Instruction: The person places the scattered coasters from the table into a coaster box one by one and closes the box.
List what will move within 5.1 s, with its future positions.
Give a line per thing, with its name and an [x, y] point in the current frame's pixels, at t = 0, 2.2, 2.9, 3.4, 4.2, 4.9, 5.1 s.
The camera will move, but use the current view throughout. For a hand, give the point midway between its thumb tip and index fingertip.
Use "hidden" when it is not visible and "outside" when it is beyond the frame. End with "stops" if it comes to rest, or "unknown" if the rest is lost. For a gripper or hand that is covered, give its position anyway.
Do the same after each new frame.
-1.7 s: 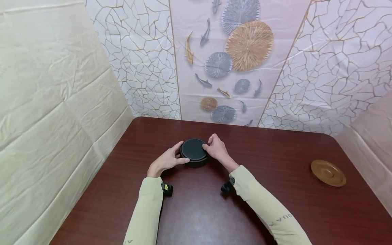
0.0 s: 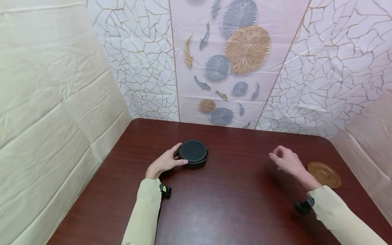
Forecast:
round brown wooden coaster: [325, 175] [322, 173] [311, 171] [304, 164] [271, 149] [243, 142] [234, 142]
right hand: [274, 155] [345, 177] [328, 165] [321, 159] [288, 144] [258, 138] [249, 138]

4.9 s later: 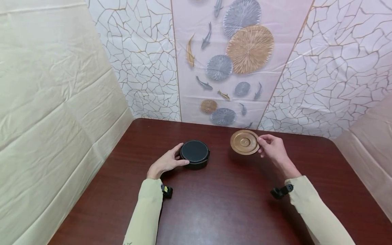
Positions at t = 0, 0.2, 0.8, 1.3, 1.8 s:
round brown wooden coaster: [245, 142] [236, 142] [213, 145] [202, 146] [195, 147]
right hand: [260, 138] [251, 138] [228, 141] [217, 141] [209, 142]

